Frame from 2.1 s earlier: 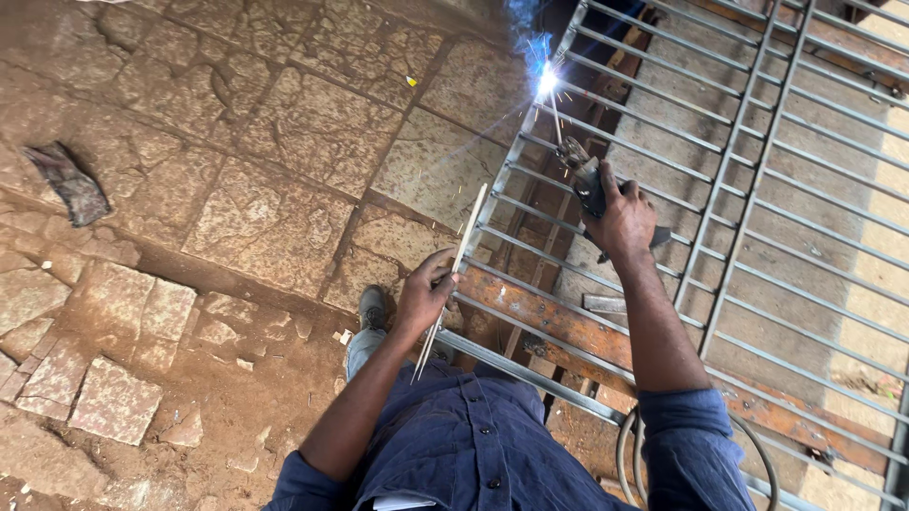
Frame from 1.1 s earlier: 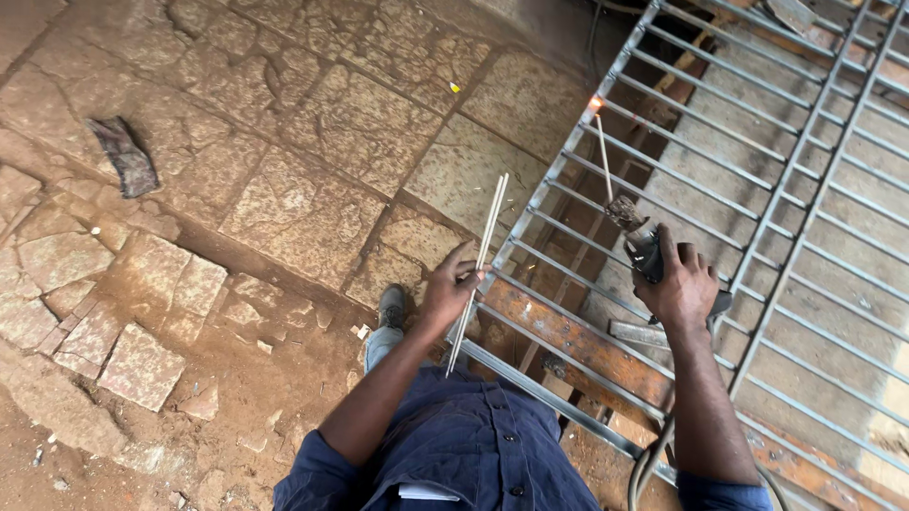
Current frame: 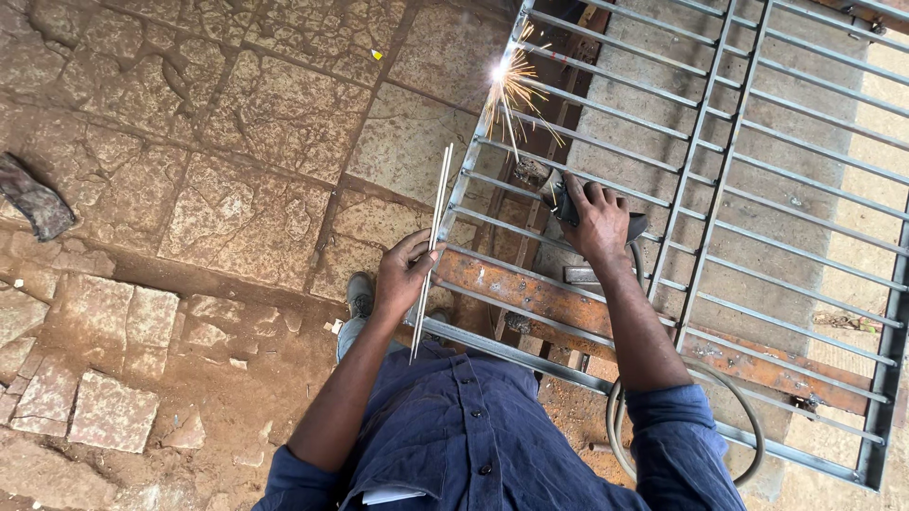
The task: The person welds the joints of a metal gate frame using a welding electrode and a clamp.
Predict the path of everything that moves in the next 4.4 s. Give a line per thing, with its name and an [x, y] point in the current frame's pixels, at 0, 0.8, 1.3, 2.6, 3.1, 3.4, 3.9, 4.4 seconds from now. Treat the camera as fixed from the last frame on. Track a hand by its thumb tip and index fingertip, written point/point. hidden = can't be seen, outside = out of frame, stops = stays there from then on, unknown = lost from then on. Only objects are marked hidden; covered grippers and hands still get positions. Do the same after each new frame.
black welding electrode holder: [560, 196] [555, 195] [554, 195] [548, 186] [624, 202] [677, 212] [588, 209] [558, 231]
bunch of spare welding rods: [432, 250] [429, 249] [431, 245] [436, 235] [426, 225] [413, 222] [413, 226] [421, 227]
left hand: [435, 255]/[431, 231] [432, 254]/[426, 229] [434, 251]/[430, 227] [432, 254]/[433, 232] [415, 257]/[414, 235] [403, 256]/[403, 235] [398, 259]/[398, 237] [406, 258]/[407, 235]
right hand: [563, 226]/[569, 171] [561, 225]/[566, 173] [557, 226]/[567, 172] [543, 225]/[569, 164] [652, 189]/[619, 177] [675, 218]/[680, 192] [603, 230]/[617, 191] [578, 253]/[573, 213]

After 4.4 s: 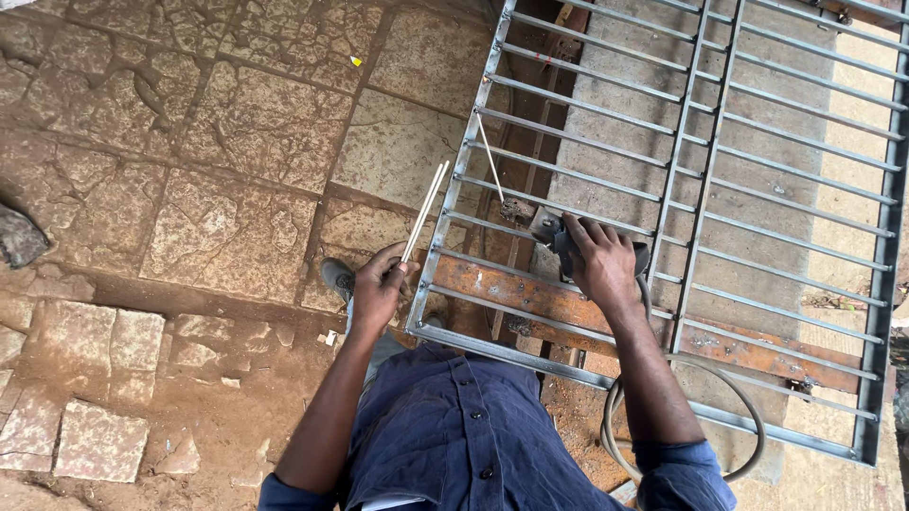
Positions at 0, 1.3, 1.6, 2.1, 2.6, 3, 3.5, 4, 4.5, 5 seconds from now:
black welding electrode holder: [554, 231] [541, 227] [540, 225] [539, 223] [537, 223] [538, 222] [540, 222] [538, 227] [549, 252] [534, 258]
right hand: [575, 252]/[568, 212] [570, 254]/[559, 211] [563, 250]/[558, 209] [551, 251]/[558, 205] [551, 253]/[557, 204] [551, 253]/[558, 206] [548, 254]/[564, 206] [553, 255]/[563, 213] [572, 276]/[573, 235] [561, 284]/[555, 242]

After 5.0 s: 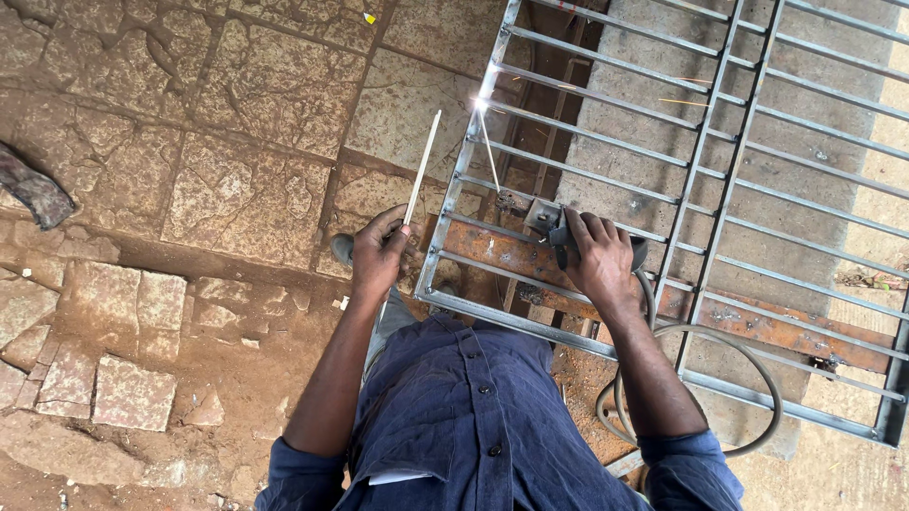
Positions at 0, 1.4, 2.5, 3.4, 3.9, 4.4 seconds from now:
black welding electrode holder: [548, 223] [543, 223] [538, 226] [535, 220] [553, 231] [556, 242]
bunch of spare welding rods: [415, 196] [414, 196] [406, 210] stops
right hand: [575, 250]/[571, 206] [560, 253]/[568, 208] [550, 256]/[562, 206] [549, 256]/[563, 207] [566, 262]/[583, 215] [566, 274]/[584, 228]

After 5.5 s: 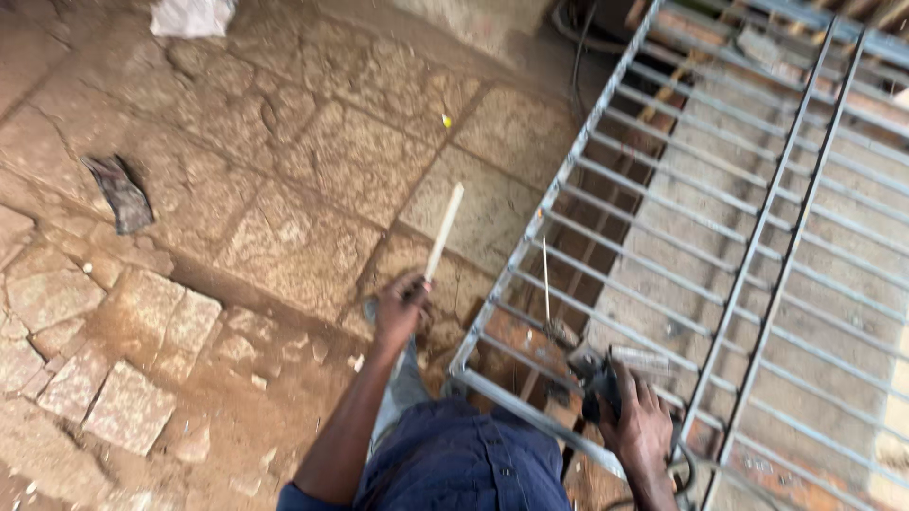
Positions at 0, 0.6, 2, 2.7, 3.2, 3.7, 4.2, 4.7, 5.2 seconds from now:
black welding electrode holder: [592, 372] [581, 363] [606, 358] [570, 357] [570, 355] stops
bunch of spare welding rods: [435, 255] [444, 266] [460, 276] stops
left hand: [429, 286]/[430, 273] [432, 296]/[435, 278] [445, 309]/[445, 288] [447, 308]/[449, 287] stops
right hand: [601, 403]/[620, 359] [592, 394]/[607, 354] [614, 370]/[609, 355] [590, 388]/[588, 345] [592, 391]/[588, 345] [589, 381]/[590, 343] stops

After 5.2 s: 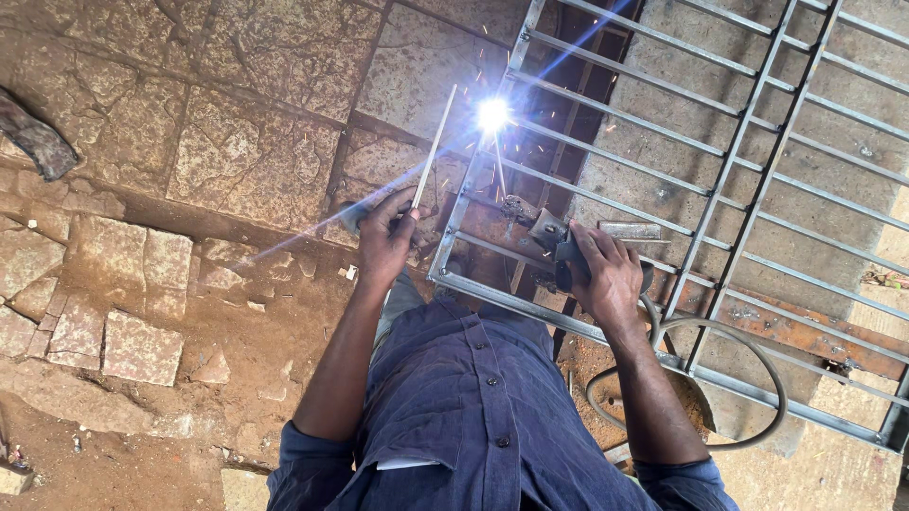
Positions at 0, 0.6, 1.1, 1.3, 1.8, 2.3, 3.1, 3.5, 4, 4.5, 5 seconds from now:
black welding electrode holder: [555, 237] [551, 240] [551, 241] [551, 240] [551, 241] [552, 240] [549, 272] [546, 270] stops
right hand: [571, 266]/[575, 223] [557, 271]/[572, 221] [559, 272]/[577, 219] [559, 272]/[578, 219] [558, 272]/[577, 221] [561, 272]/[580, 226] [569, 293]/[571, 253] [565, 295]/[571, 251] stops

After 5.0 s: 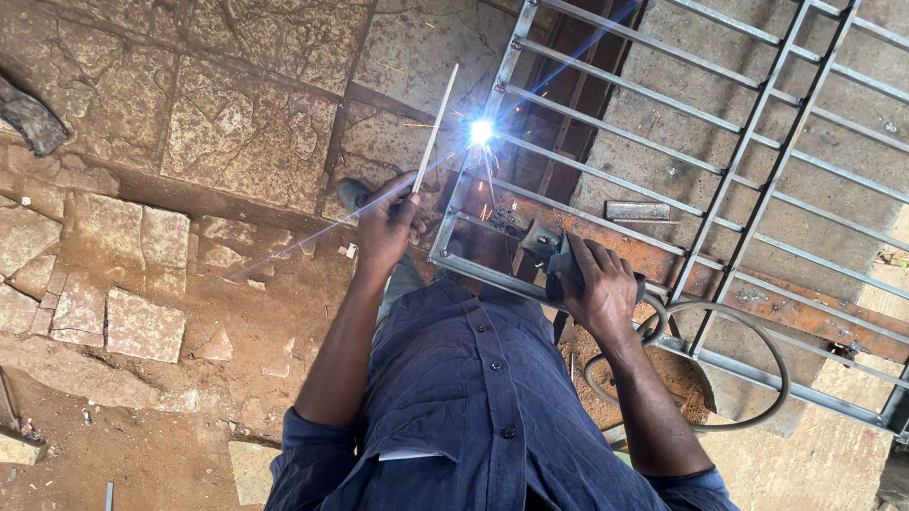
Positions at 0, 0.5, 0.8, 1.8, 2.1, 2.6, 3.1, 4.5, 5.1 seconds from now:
black welding electrode holder: [548, 248] [551, 251] [556, 250] [559, 275] [509, 254] [489, 414] [491, 431] [464, 443] [384, 444]
bunch of spare welding rods: [425, 158] [420, 160] [408, 165] [475, 142] [517, 116] [597, 273] hidden [507, 417] [456, 409]
left hand: [417, 199]/[417, 174] [412, 200]/[411, 174] [401, 202]/[401, 177] [445, 169]/[456, 145] [458, 153]/[471, 131] [542, 273]/[562, 256] [531, 368]/[551, 356] [463, 435]/[464, 427] [389, 413]/[395, 404]
right hand: [562, 278]/[575, 233] [557, 280]/[577, 230] [557, 276]/[579, 228] [551, 298]/[593, 254] [500, 278]/[536, 242] [468, 413]/[517, 432] [471, 433]/[505, 435] [361, 487]/[378, 493] [332, 442]/[380, 476]

